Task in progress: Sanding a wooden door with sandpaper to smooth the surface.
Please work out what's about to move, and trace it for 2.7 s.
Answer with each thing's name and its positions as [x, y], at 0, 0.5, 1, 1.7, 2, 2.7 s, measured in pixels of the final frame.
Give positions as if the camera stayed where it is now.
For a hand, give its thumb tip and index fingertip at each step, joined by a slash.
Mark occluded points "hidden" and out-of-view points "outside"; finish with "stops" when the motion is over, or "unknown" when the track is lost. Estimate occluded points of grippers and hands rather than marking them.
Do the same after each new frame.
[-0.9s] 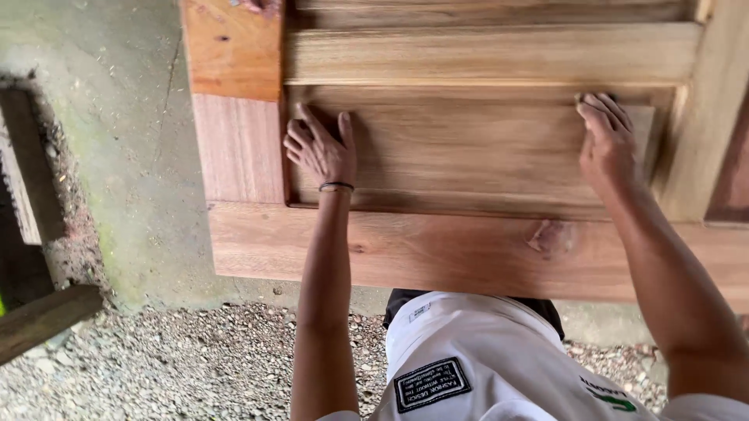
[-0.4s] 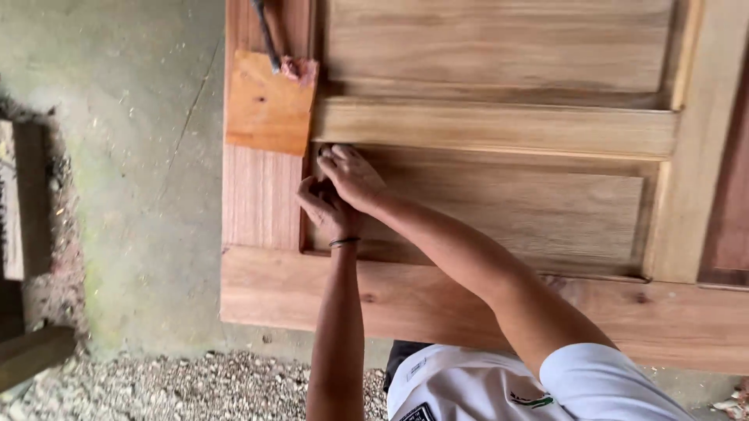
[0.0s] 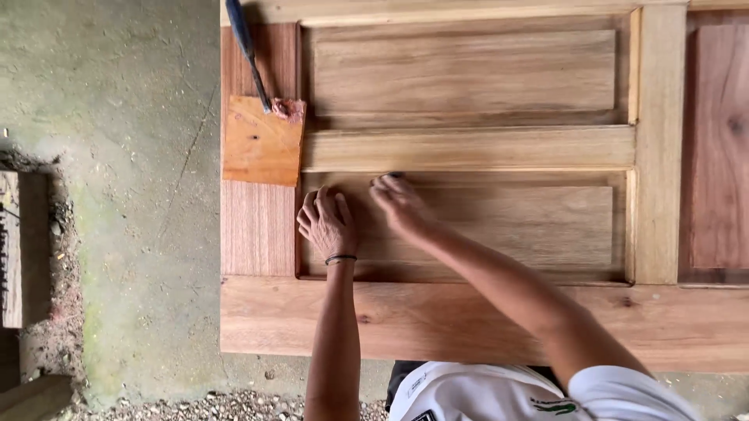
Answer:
small folded piece of sandpaper: [390, 177] [607, 177] [623, 188] [629, 188] [653, 236] [638, 146]
left hand: [339, 196]/[324, 187] [348, 194]/[332, 181] [462, 196]/[439, 173] [464, 196]/[444, 173] [464, 195]/[443, 173] [467, 216]/[469, 230]
right hand: [383, 193]/[376, 188] [594, 193]/[589, 182] [612, 213]/[611, 199] [621, 217]/[624, 200] [653, 247]/[651, 230] [611, 175]/[609, 143]

